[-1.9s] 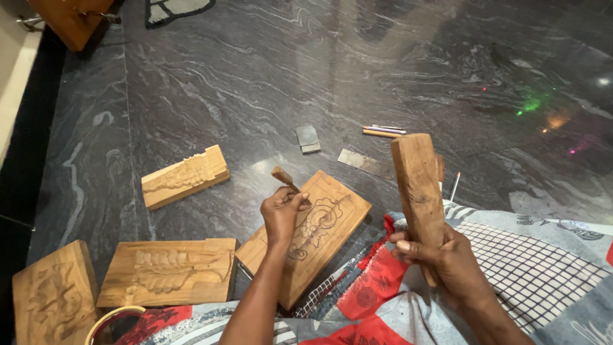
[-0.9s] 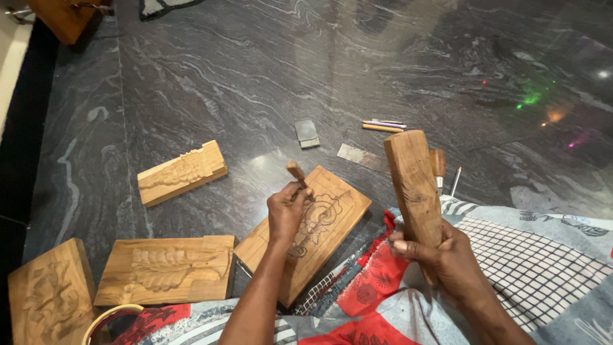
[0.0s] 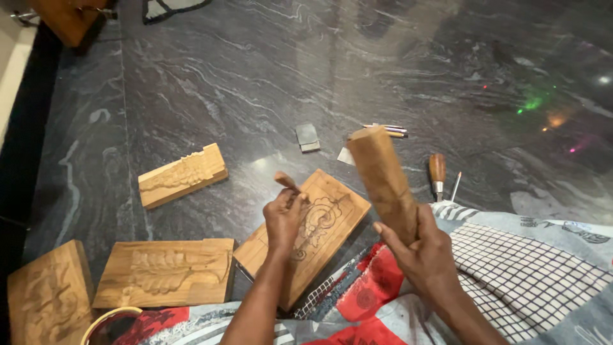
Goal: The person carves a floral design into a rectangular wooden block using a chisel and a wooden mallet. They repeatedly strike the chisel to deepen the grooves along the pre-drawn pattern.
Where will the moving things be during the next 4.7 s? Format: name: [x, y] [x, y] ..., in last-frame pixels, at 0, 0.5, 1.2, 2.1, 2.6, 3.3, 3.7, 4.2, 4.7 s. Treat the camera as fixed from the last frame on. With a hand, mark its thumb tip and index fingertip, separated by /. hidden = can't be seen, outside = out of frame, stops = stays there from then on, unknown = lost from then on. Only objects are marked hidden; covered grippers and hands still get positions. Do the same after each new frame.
small wooden-handled carving chisel: [288, 183] [296, 183] [305, 188] [289, 185] [310, 190] [284, 186] [298, 189] [272, 189] [291, 184]
wooden mallet club: [388, 189] [404, 186] [369, 196] [386, 192] [343, 191] [373, 180] [372, 175] [365, 180] [375, 178]
left hand: [304, 195]/[305, 192] [306, 196]/[305, 194] [303, 200]/[304, 193] [302, 197]/[302, 194] [310, 198]/[311, 205] [300, 198]/[298, 197] [303, 201]/[305, 203] [290, 196]/[292, 192] [297, 198]/[301, 194]
right hand: [384, 233]/[410, 229] [391, 225]/[407, 217] [371, 235]/[394, 212] [380, 231]/[404, 228] [357, 223]/[372, 201] [373, 218]/[395, 199] [372, 218]/[397, 204] [370, 224]/[393, 213] [373, 216]/[385, 205]

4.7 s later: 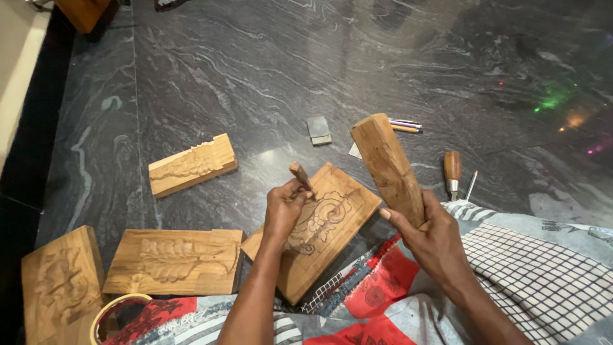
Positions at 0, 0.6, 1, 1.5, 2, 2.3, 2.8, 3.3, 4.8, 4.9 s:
small wooden-handled carving chisel: [302, 177] [306, 177] [315, 179] [312, 185] [291, 179] [299, 181] [318, 186] [294, 179] [296, 194] [297, 195]
wooden mallet club: [391, 174] [385, 177] [382, 177] [371, 188] [380, 184] [379, 185] [375, 185] [367, 186] [405, 217] [404, 215]
left hand: [307, 192]/[311, 188] [309, 193]/[315, 187] [313, 196]/[319, 189] [306, 197]/[313, 189] [301, 191]/[306, 186] [306, 195]/[310, 187] [312, 197]/[317, 191] [299, 188]/[300, 184] [307, 204]/[310, 199] [307, 206]/[309, 201]
right hand: [387, 214]/[399, 203] [382, 218]/[398, 202] [380, 219]/[397, 211] [373, 229]/[398, 220] [377, 222]/[394, 223] [378, 224]/[393, 220] [375, 225]/[395, 218] [371, 228]/[396, 219] [391, 249]/[391, 244] [393, 251]/[393, 244]

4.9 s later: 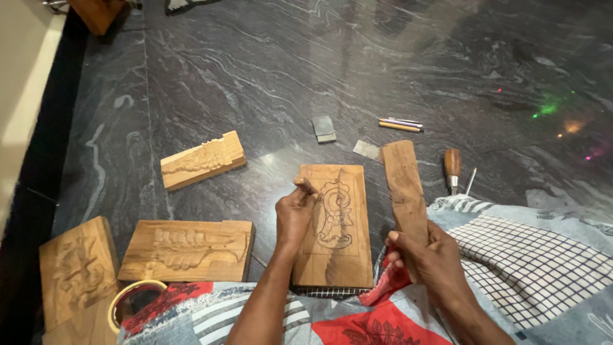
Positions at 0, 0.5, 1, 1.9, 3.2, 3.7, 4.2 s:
wooden mallet club: [407, 202] [399, 205] [396, 206] [388, 204] [383, 201] [378, 204] [377, 206]
right hand: [397, 235]/[396, 230] [388, 238]/[392, 235] [385, 240]/[389, 234] [382, 243]/[391, 231] [381, 234]/[396, 223] [376, 236]/[393, 220] [376, 238]/[390, 229]

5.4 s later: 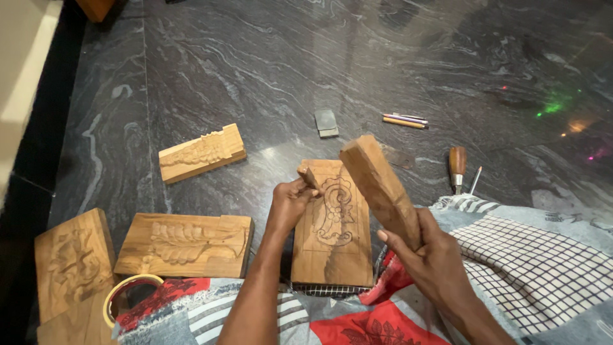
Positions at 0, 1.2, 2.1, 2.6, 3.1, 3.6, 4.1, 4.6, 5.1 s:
small wooden-handled carving chisel: [309, 179] [296, 177] [299, 176] [300, 174] [327, 188] [296, 176] [302, 176] [321, 173] [275, 176]
wooden mallet club: [384, 195] [399, 194] [388, 201] [387, 201] [357, 187] [390, 189] [387, 192] [428, 124] [407, 175]
left hand: [315, 191]/[321, 184] [312, 189]/[313, 187] [312, 188]/[315, 185] [312, 187]/[316, 184] [321, 196]/[331, 181] [308, 190]/[310, 190] [313, 189]/[314, 190] [320, 186]/[321, 187] [296, 184]/[297, 183]
right hand: [382, 237]/[401, 226] [397, 230]/[408, 222] [385, 233]/[402, 231] [385, 235]/[400, 228] [377, 223]/[403, 217] [389, 226]/[408, 222] [387, 229]/[402, 225] [402, 182]/[423, 179] [402, 207]/[411, 211]

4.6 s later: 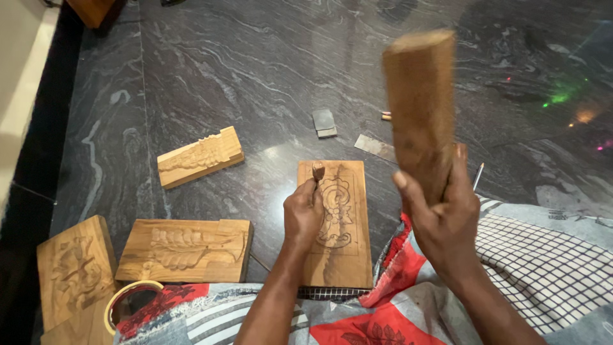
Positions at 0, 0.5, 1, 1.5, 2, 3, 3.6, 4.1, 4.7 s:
small wooden-handled carving chisel: [318, 175] [272, 179] [295, 177] [305, 179] [298, 178] [293, 181] [294, 181] [309, 185] [288, 185]
wooden mallet club: [422, 125] [404, 176] [392, 179] [386, 165] [359, 161] [401, 185] [395, 189] [428, 133] [392, 182]
left hand: [317, 188]/[318, 189] [293, 187]/[294, 186] [308, 191]/[308, 190] [313, 193]/[313, 189] [307, 192]/[308, 189] [308, 194]/[310, 190] [310, 193]/[311, 191] [314, 197]/[316, 194] [304, 196]/[303, 193]
right hand: [398, 184]/[419, 181] [400, 209]/[409, 212] [392, 214]/[405, 211] [385, 208]/[404, 207] [363, 200]/[384, 188] [399, 225]/[414, 224] [395, 229]/[411, 226] [411, 199]/[440, 202] [393, 220]/[414, 219]

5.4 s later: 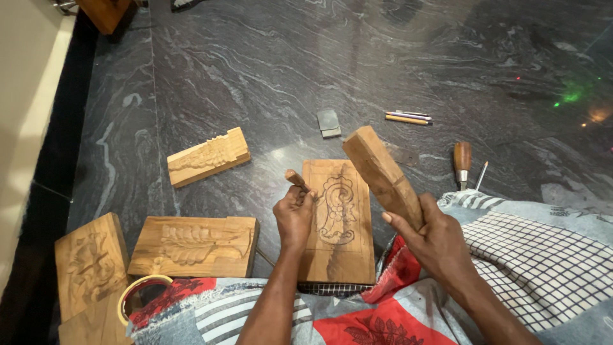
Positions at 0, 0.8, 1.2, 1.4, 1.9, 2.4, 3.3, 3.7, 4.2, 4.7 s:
small wooden-handled carving chisel: [298, 181] [316, 187] [287, 184] [294, 184] [298, 183] [308, 183] [292, 182] [294, 184] [293, 183] [303, 181]
wooden mallet club: [387, 182] [344, 182] [398, 175] [391, 179] [390, 182] [398, 139] [399, 190] [393, 196] [391, 196] [389, 190]
right hand: [389, 218]/[410, 218] [363, 201]/[385, 182] [398, 212]/[416, 211] [393, 216]/[412, 212] [391, 218]/[410, 216] [395, 191]/[423, 190] [400, 226]/[410, 217] [391, 228]/[407, 222] [393, 230]/[405, 225] [391, 221]/[408, 224]

